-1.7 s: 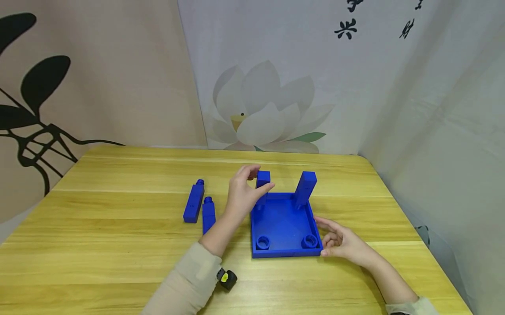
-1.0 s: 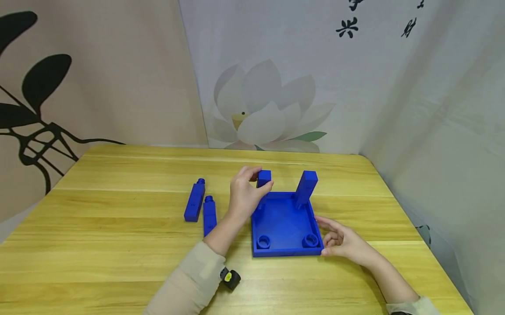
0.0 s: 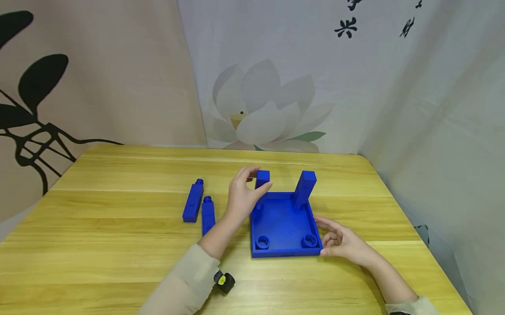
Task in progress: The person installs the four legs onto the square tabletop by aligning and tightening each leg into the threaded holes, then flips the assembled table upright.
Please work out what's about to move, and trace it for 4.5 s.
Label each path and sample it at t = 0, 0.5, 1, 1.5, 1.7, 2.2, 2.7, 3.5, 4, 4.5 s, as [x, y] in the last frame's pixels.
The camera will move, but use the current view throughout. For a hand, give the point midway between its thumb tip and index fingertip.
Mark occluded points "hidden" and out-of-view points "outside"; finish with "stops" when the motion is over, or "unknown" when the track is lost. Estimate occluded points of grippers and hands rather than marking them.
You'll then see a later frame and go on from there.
blue threaded table leg: [261, 188] [261, 189] [261, 189] [261, 189] [261, 189] [261, 189] [262, 189] [265, 182] [267, 178] [267, 178]
left hand: [262, 175] [258, 179] [258, 200] [257, 220] [257, 226] [254, 233] [253, 232] [252, 225] [249, 222] [248, 223]
right hand: [312, 234] [312, 234] [312, 234] [312, 234] [312, 234] [312, 234] [312, 234] [309, 234] [310, 229] [314, 215]

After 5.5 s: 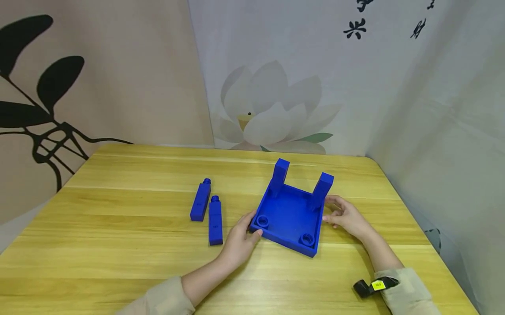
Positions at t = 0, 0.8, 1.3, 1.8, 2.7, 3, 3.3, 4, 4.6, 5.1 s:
blue threaded table leg: [279, 177] [294, 173] [299, 176] [303, 179] [311, 188] stops
left hand: [254, 219] [253, 207] [252, 205] [255, 206] [256, 202] [257, 201] [257, 200] [257, 198] [240, 195] [208, 193]
right hand: [317, 207] [326, 215] [328, 223] [327, 231] [327, 242] [321, 237] stops

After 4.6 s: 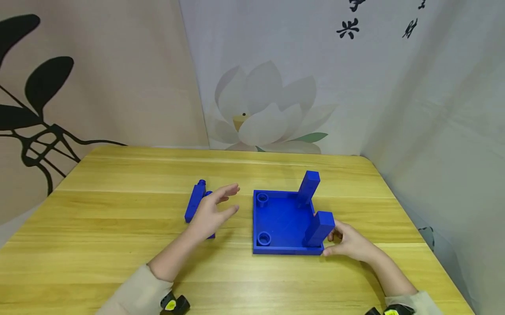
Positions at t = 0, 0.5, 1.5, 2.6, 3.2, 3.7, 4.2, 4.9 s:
blue threaded table leg: [195, 201] [195, 201] [196, 201] [196, 199] [195, 192] [200, 181] [218, 177] [238, 174]
left hand: [234, 196] [203, 195] [191, 204] [187, 203] [184, 194] [190, 185] [206, 177] [229, 165]

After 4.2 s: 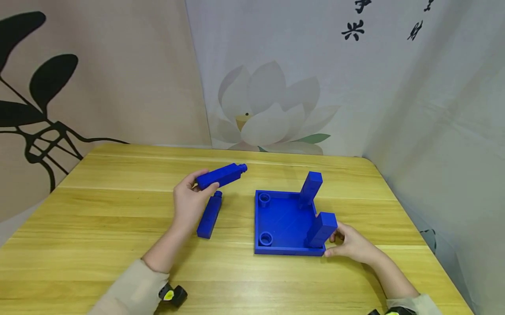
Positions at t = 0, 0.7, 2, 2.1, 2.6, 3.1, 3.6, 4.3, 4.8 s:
blue threaded table leg: [221, 177] [241, 174] [261, 176] [261, 178] [265, 181] [267, 184] stops
left hand: [209, 177] [232, 165] [256, 161] [257, 161] [261, 164] [265, 169] stops

